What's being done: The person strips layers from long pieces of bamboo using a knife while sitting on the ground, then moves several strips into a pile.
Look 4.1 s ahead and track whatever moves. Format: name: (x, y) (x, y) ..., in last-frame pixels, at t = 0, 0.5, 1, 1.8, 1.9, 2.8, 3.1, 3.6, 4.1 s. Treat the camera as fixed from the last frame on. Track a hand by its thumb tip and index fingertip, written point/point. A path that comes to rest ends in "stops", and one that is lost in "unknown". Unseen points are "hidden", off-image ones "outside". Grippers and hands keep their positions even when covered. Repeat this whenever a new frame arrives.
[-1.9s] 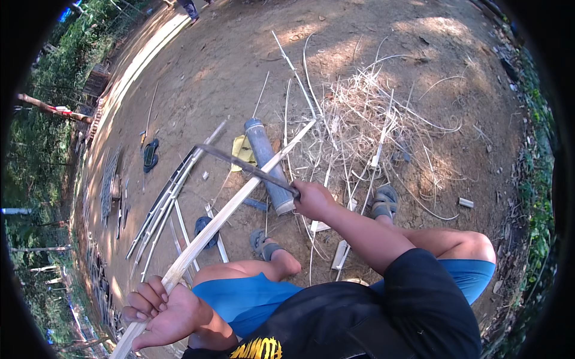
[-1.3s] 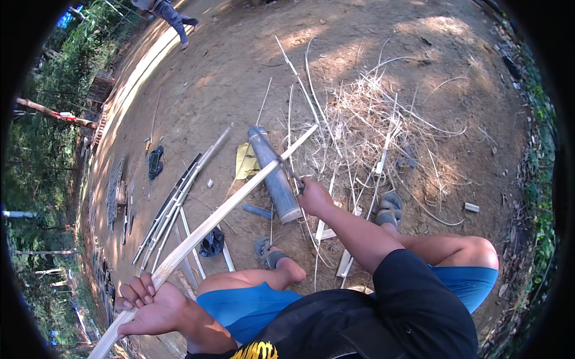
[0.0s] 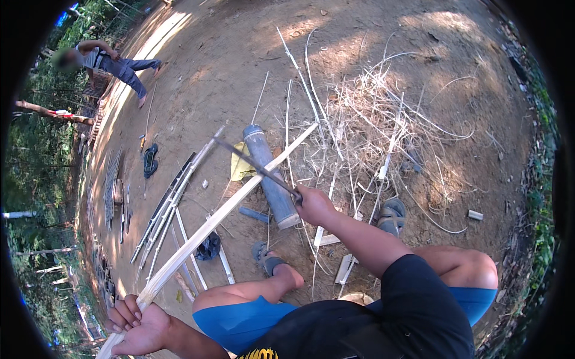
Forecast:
machete: (265, 171) (260, 168) (279, 157) (304, 141) (293, 150) (324, 148) (326, 144) (243, 176) (334, 143)
thin bamboo strip with dark back: (218, 216) (218, 211) (220, 200) (223, 194) (222, 194) (224, 191) (224, 191) (212, 206) (207, 212)
left hand: (110, 355)/(122, 330) (103, 350)/(118, 328) (88, 331)/(101, 309) (78, 318)/(91, 299) (77, 318)/(91, 299) (74, 306)/(87, 292) (75, 305)/(90, 291) (91, 313)/(103, 292) (95, 320)/(106, 300)
right hand: (300, 200)/(302, 193) (305, 190)/(304, 184) (311, 181)/(308, 176) (321, 169)/(320, 165) (318, 171)/(316, 167) (336, 168)/(337, 164) (341, 163)/(342, 160) (287, 198)/(285, 192) (341, 166)/(345, 166)

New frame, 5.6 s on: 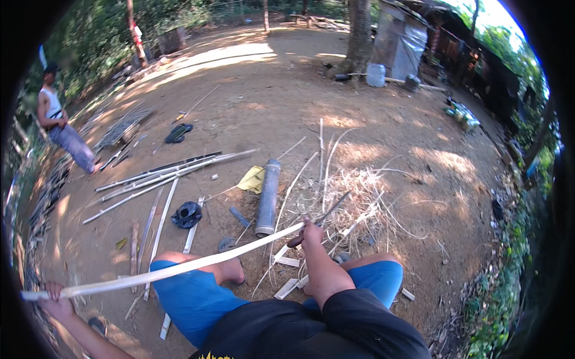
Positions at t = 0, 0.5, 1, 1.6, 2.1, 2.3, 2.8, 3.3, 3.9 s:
machete: (322, 219) (334, 216) (331, 209) (350, 191) (354, 190) (360, 193) (359, 209) (342, 209) (301, 230)
thin bamboo strip with dark back: (171, 271) (95, 274) (122, 270) (207, 254) (191, 255) (186, 253) (160, 250) (114, 230) (160, 227)
left hand: (37, 291)/(46, 288) (57, 297)/(65, 267) (63, 293)/(76, 269) (92, 273)/(93, 270) (88, 273)/(89, 268) (81, 273)/(84, 263) (70, 258)/(74, 250) (93, 235)/(93, 217) (109, 222)/(113, 210)
right hand: (306, 219)/(306, 224) (325, 216)/(323, 222) (327, 212)/(326, 217) (341, 202)/(337, 210) (348, 201)/(344, 207) (354, 200)/(349, 204) (350, 207)/(347, 215) (331, 215)/(332, 221) (301, 253)/(305, 252)

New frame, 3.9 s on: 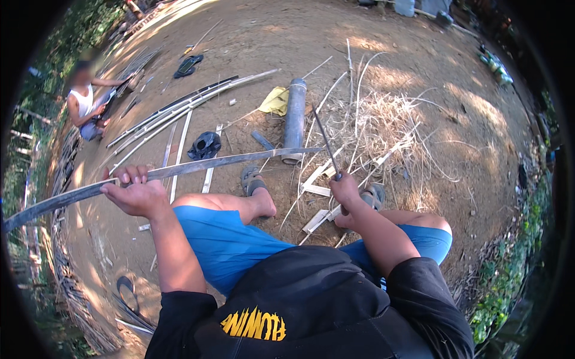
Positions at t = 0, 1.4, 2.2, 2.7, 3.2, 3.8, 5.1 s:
machete: (331, 154) (301, 164) (321, 172) (327, 173) (338, 170) (286, 138) (197, 183)
thin bamboo strip with dark back: (162, 173) (186, 173) (177, 158) (160, 124) (184, 106) (115, 220) (158, 328)
left hand: (100, 187)/(105, 171) (87, 151)/(103, 143) (95, 125)/(107, 127) (106, 97)/(120, 86) (192, 99)/(206, 97) (82, 241)/(86, 229) (184, 329)/(190, 327)
right hand: (331, 181)/(335, 179) (311, 184)/(312, 180) (328, 190)/(328, 191) (320, 188)/(323, 192) (333, 183)/(337, 188) (291, 171)/(298, 167) (219, 204)/(223, 201)

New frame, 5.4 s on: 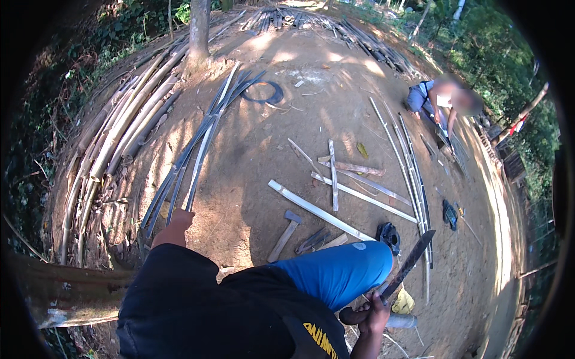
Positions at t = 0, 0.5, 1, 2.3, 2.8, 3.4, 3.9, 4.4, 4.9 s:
machete: (399, 278) (409, 295) (408, 301) outside outside outside stops
thin bamboo strip with dark back: (208, 135) (191, 141) (194, 131) hidden hidden hidden hidden hidden hidden
left hand: (198, 213)/(191, 217) (172, 195)/(165, 195) (165, 185)/(149, 184) outside outside outside outside outside outside
right hand: (379, 294)/(377, 295) (391, 302)/(388, 303) (391, 307)/(388, 308) outside outside outside stops

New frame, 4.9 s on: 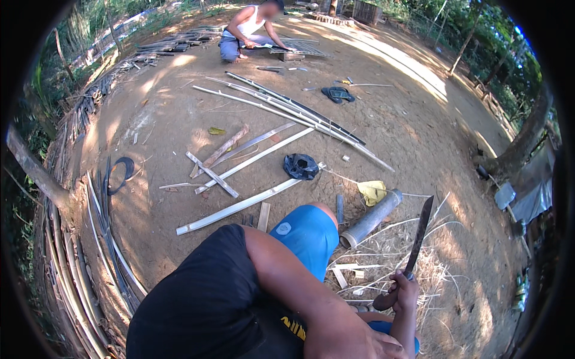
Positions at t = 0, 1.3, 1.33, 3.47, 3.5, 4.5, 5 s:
machete: (415, 251) (417, 263) (416, 262) (390, 261) (391, 259) (421, 239) (431, 253)
wide pale bamboo strip with nodes: (311, 121) hidden hidden (352, 139) (351, 138) (347, 153) (350, 171)
left hand: outside (270, 261)/(267, 263) (271, 255)/(269, 256) (370, 182)/(371, 178) (370, 182)/(371, 178) (411, 240)/(419, 228) (401, 260)/(410, 244)
right hand: (398, 271)/(398, 271) (403, 274)/(401, 276) (403, 274)/(400, 276) (385, 290)/(385, 289) (386, 289)/(387, 287) (434, 255)/(418, 246) (425, 262)/(421, 261)

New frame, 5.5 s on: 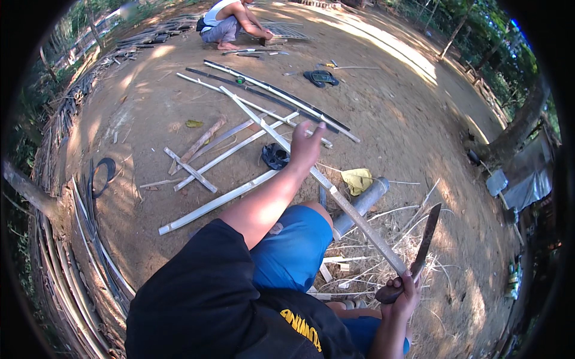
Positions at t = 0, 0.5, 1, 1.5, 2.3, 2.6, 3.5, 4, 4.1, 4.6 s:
machete: (420, 256) (474, 301) (468, 340) (453, 325) (451, 325) (420, 316) (366, 221) (354, 221) (349, 219) (355, 234)
wide pale bamboo strip with nodes: (310, 169) (340, 185) (371, 177) (354, 151) (396, 189) (412, 184) (360, 245) (348, 265) stops
left hand: (321, 125)/(308, 123) (281, 133)/(290, 146) (277, 88)/(305, 90) (231, 43)/(262, 35) (386, 145)/(405, 125) (416, 146)/(430, 126) (294, 203)/(324, 213) (277, 270)/(295, 259) (276, 278)/(296, 266) (283, 269)/(296, 259)
right hand: (408, 272)/(411, 268) (456, 328)/(465, 315) (462, 345)/(460, 344) (452, 324)/(446, 323) (417, 335)/(422, 329) (391, 325)/(390, 322) (339, 271)/(346, 269) (325, 280)/(336, 274) (324, 280)/(336, 274) (329, 285)/(340, 278)

